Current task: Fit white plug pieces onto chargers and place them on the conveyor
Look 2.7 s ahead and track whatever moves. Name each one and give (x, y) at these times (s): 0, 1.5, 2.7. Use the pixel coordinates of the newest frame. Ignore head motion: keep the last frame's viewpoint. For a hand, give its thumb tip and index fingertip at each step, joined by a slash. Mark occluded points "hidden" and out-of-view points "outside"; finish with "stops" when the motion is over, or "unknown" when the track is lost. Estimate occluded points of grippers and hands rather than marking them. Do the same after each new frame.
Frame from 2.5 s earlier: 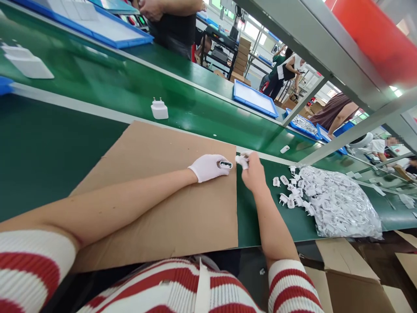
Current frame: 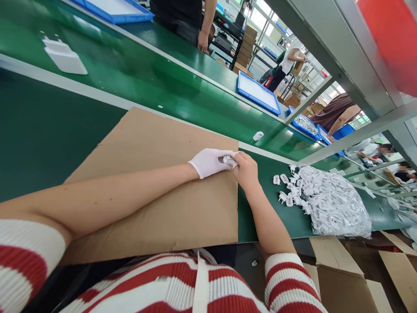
white charger body: (225, 160) (197, 113) (197, 113)
white charger body: (258, 136) hidden (224, 159)
white plug piece: (231, 162) (197, 106) (197, 106)
white plug piece: (276, 179) (257, 159) (230, 159)
white plug piece: (284, 178) (260, 164) hidden
right hand: (239, 165)/(232, 165) (250, 161)/(252, 157) (236, 166)/(229, 163)

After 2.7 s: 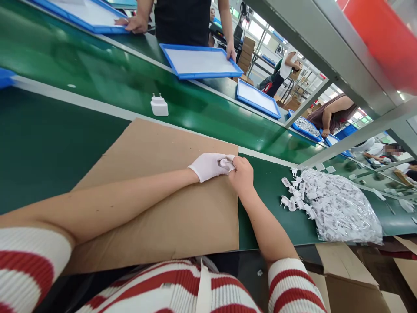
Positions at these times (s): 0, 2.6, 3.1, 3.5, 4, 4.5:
white charger body: (224, 163) (189, 116) (189, 116) hidden hidden hidden
white plug piece: (229, 163) (200, 114) hidden hidden hidden hidden
left hand: (230, 170)/(228, 167) (233, 158)/(229, 159) (236, 158)/(231, 162) unknown
right hand: (236, 170)/(229, 167) (233, 167)/(234, 155) (235, 168)/(234, 163) (233, 167)/(234, 163) (232, 165)/(232, 161) (231, 166)/(231, 160)

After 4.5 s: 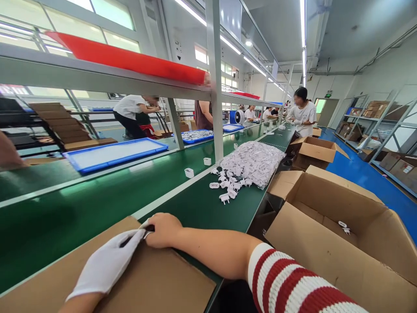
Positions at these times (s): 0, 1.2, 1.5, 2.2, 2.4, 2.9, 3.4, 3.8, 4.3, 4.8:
white charger body: (189, 173) (189, 173) (189, 173) (189, 173) (189, 173) (120, 206) (92, 255) (78, 276) (59, 287) (67, 286)
white plug piece: (145, 226) (145, 225) (145, 226) (151, 219) (152, 217) (156, 212) (148, 224) (153, 235) (127, 248) (131, 247)
white plug piece: (214, 185) (214, 185) (214, 185) (203, 193) (193, 194) (175, 201) (148, 211) (138, 230) (113, 239) (107, 247)
right hand: (146, 237)/(139, 233) (147, 237)/(139, 233) (147, 238)/(140, 233) (205, 190)/(210, 181) (199, 194)/(197, 191) (149, 215)/(151, 212) (143, 227)/(141, 220) (152, 239)/(140, 239) (125, 246)/(108, 250) (141, 244)/(118, 257)

